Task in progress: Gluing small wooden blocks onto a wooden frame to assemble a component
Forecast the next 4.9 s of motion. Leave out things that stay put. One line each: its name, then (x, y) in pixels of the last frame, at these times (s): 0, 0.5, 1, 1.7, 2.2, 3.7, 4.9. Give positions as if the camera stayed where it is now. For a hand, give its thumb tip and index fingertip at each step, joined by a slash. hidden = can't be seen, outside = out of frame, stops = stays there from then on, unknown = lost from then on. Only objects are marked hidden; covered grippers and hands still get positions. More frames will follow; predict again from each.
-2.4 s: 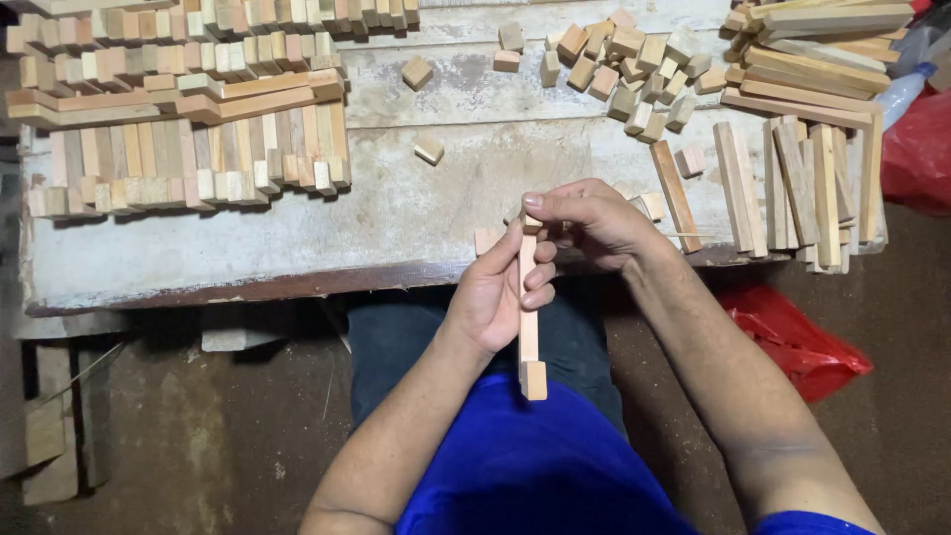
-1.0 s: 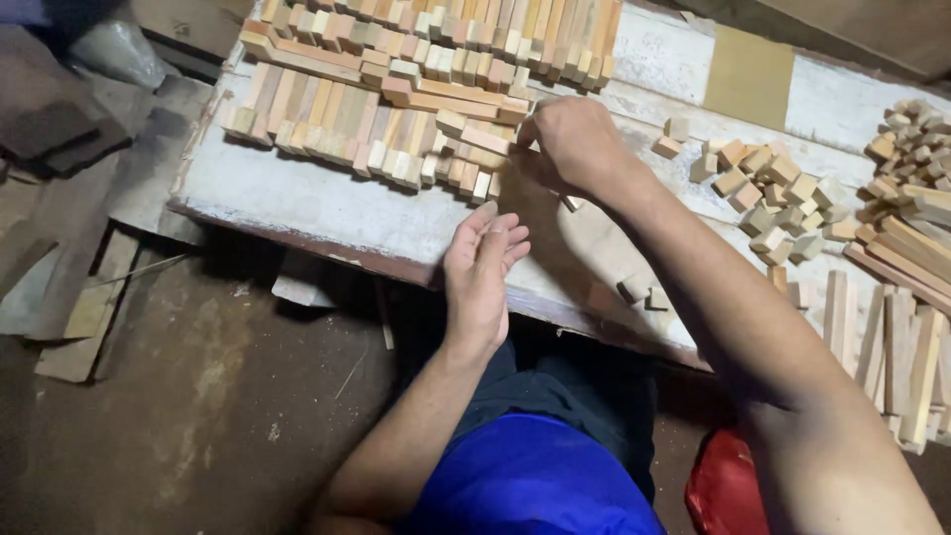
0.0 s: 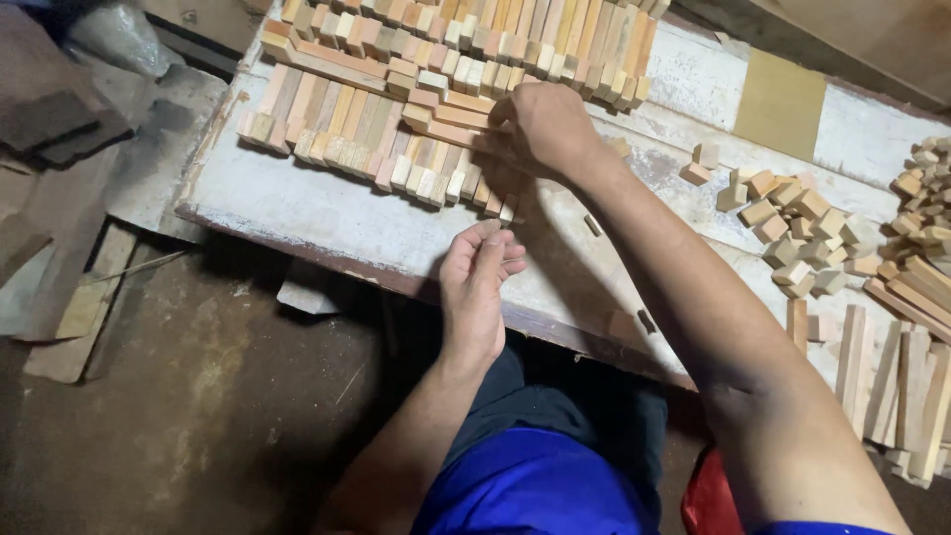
tan wooden stick: (850, 361) (850, 361) (850, 361) (862, 361) (739, 370) (700, 382) (720, 348)
thin glue applicator stick: (805, 395) (805, 395) (805, 395) (805, 395) (805, 395) (807, 378) (782, 447)
left hand: (499, 237)/(499, 227) (669, 297)/(671, 280) (836, 401)/(826, 373) (855, 419)/(848, 394) (775, 360)/(757, 337) (730, 358)/(739, 344) (752, 328)/(762, 314)
right hand: (478, 126)/(503, 139) (724, 304)/(718, 287) (877, 400)/(882, 395) (853, 408)/(861, 411) (789, 429)/(790, 412) (829, 409)/(819, 399) (788, 457)/(787, 445)

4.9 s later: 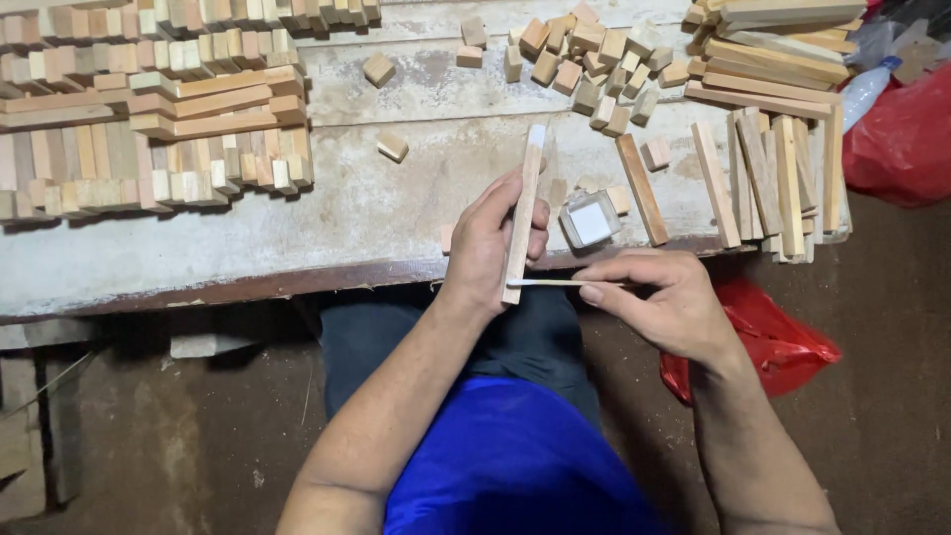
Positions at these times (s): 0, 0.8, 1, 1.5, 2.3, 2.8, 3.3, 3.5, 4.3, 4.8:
tan wooden stick: (525, 214) (519, 214) (532, 231) (522, 239) (501, 202) (471, 210) (504, 274) (506, 280) (517, 308) (522, 315)
small yellowish wooden block: (513, 62) (513, 62) (513, 62) (513, 62) (513, 62) (519, 119) (551, 204) (548, 209) (573, 241) (575, 240)
thin glue applicator stick: (565, 282) (564, 306) (605, 212) (645, 210) (617, 207) stops
left hand: (520, 181)/(542, 163) (512, 178)/(535, 159) (531, 194)/(554, 175) (518, 196)/(550, 193) (492, 151)/(515, 158) (460, 152)/(485, 150) (534, 207)/(551, 216) (534, 212)/(551, 220) (553, 243)/(569, 261) (549, 238)/(568, 246)
right hand: (580, 290)/(575, 279) (578, 320)/(571, 302) (629, 232)/(630, 217) (657, 228)/(653, 216) (524, 77)/(539, 78) (534, 109)/(546, 124) (565, 195)/(564, 196) (565, 197)/(561, 195) (586, 260)/(535, 231) (589, 254)/(538, 231)

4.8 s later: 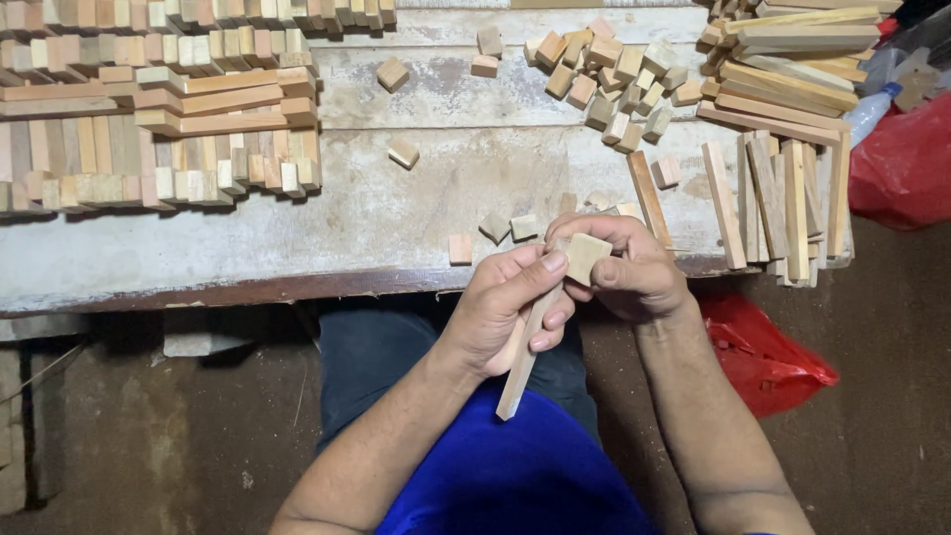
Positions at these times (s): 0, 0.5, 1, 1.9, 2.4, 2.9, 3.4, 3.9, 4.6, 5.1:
tan wooden stick: (532, 333) (531, 333) (528, 330) (451, 204) (523, 206) (522, 253) (526, 304) (528, 311) stops
small yellowish wooden block: (587, 259) (586, 259) (576, 253) (526, 243) (530, 285) (508, 329) (511, 387) (511, 396) (511, 395) (517, 403)
small pale wooden block: (657, 58) (657, 58) (657, 58) (657, 58) (662, 53) (603, 208) (580, 242) (578, 245) stops
left hand: (563, 256)/(581, 265) (563, 257)/(577, 268) (554, 251)/(570, 265) (442, 185)/(460, 180) (540, 184)/(546, 167) (533, 203)/(546, 183) (550, 241)/(573, 248) (555, 248)/(570, 263) stops
right hand: (602, 275)/(549, 248) (597, 272)/(548, 247) (588, 263)/(546, 247) (593, 230)/(590, 206) (650, 69)/(672, 47) (609, 215)/(604, 174) (595, 249)/(592, 207) (588, 260)/(576, 215) (589, 252)/(576, 213) (591, 249)/(565, 231)

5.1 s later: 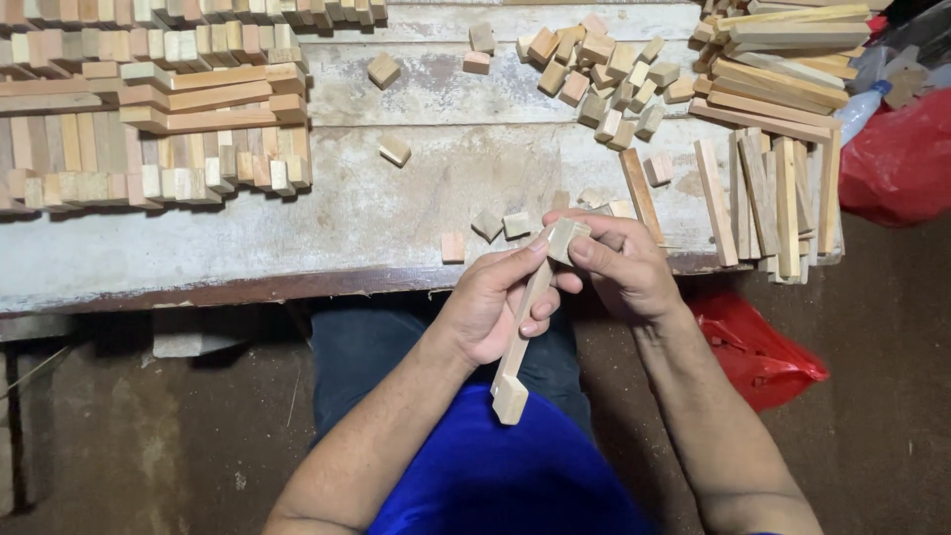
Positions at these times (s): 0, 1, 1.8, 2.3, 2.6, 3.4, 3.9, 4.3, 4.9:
tan wooden stick: (525, 315) (528, 297) (528, 309) (527, 309) (524, 302) (523, 298) stops
small yellowish wooden block: (511, 401) (521, 386) (523, 398) (523, 398) (526, 392) (531, 386) (530, 388) (526, 386) (527, 380)
small pale wooden block: (566, 241) (550, 211) (549, 213) (548, 213) (540, 206) (532, 204) (528, 208) (525, 207) (528, 199)
left hand: (548, 241)/(567, 262) (529, 224)/(557, 237) (529, 227)/(564, 233) (528, 229)/(563, 234) (520, 221)/(555, 229) (514, 214)/(541, 231) (510, 205)/(539, 233) (509, 205)/(538, 229) (513, 209)/(543, 213)
right hand: (586, 247)/(560, 228) (542, 207)/(562, 235) (553, 215)/(551, 238) (552, 214)/(545, 231) (560, 199)/(542, 225) (529, 201)/(522, 211) (528, 209)/(523, 217) (526, 208)/(523, 217) (525, 197)/(521, 209)

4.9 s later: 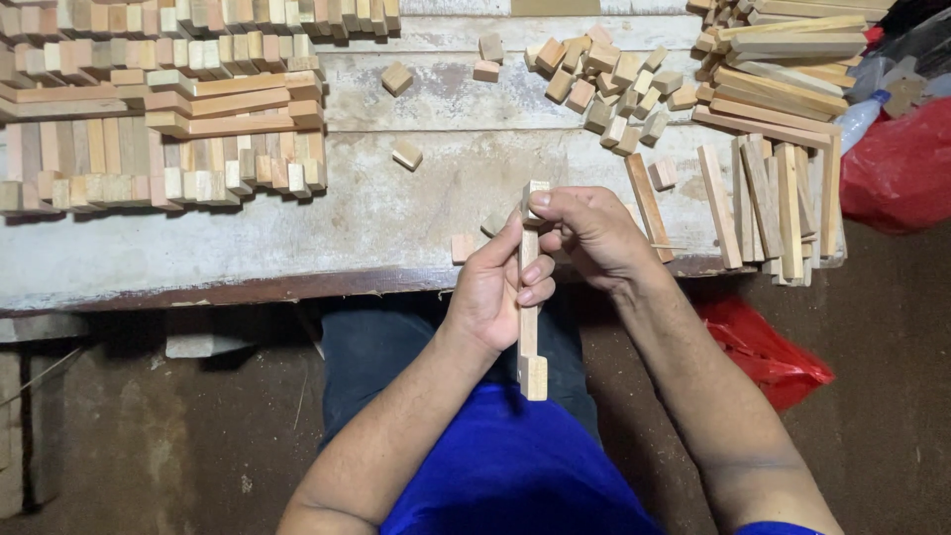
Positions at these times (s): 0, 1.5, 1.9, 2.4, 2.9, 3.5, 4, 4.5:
tan wooden stick: (529, 293) (463, 242) (355, 216) (178, 133) (56, 113) (69, 121) (85, 121) (96, 136)
small yellowish wooden block: (535, 377) (529, 288) (437, 250) hidden hidden hidden hidden (137, 120)
small pale wooden block: (536, 201) (372, 180) (211, 183) outside outside outside outside outside
left hand: (520, 212)/(549, 216) (450, 209)/(438, 174) (340, 182)/(320, 163) (154, 203)/(148, 194) (25, 217)/(26, 203) (44, 211)/(46, 196) (51, 210)/(55, 194) (163, 154)/(172, 140)
right hand: (533, 200)/(528, 212) (494, 238)/(491, 214) (380, 231)/(389, 209) (203, 158)/(215, 125) (56, 68)/(76, 90) (40, 140)/(104, 107) (93, 103)/(111, 108) (169, 99)/(188, 95)

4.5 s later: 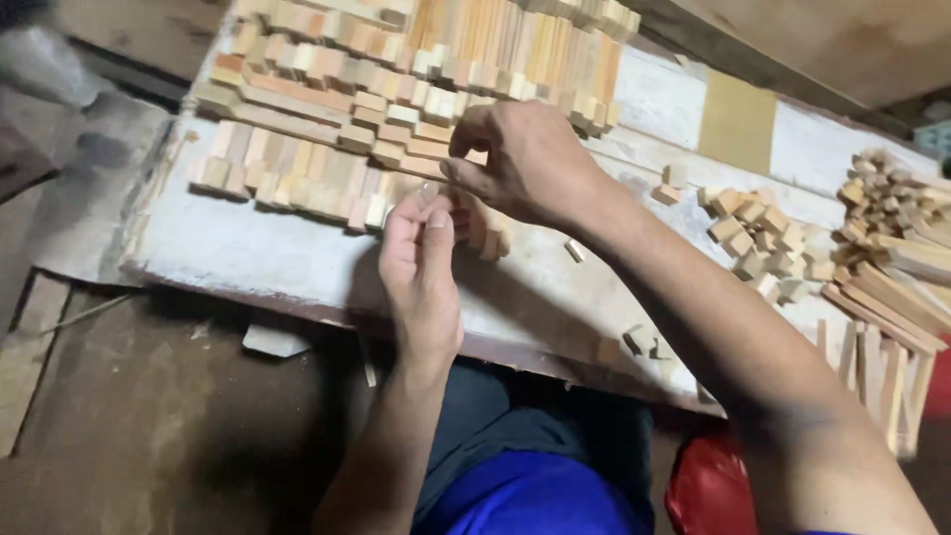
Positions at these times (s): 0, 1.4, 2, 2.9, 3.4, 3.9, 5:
thin glue applicator stick: hidden (844, 435) (768, 412) (762, 360) (758, 364) (776, 360) (748, 436)
pale pinkish wooden stick: hidden (856, 402) (695, 393) (703, 356) (678, 369) (693, 388) (689, 342)
small square glue container: (713, 374) (713, 374) (713, 374) (734, 347) (744, 354) stops
left hand: (438, 216)/(434, 196) (883, 420)/(861, 387) (735, 382)/(728, 373) (735, 349)/(730, 338) (710, 364)/(705, 344) (729, 382)/(725, 361) (721, 331)/(727, 321)
right hand: (445, 159)/(458, 157) (882, 439)/(866, 421) (786, 428)/(782, 416) (770, 369)/(769, 364) (775, 373)/(769, 372) (804, 380)/(795, 381) (765, 445)/(767, 435)

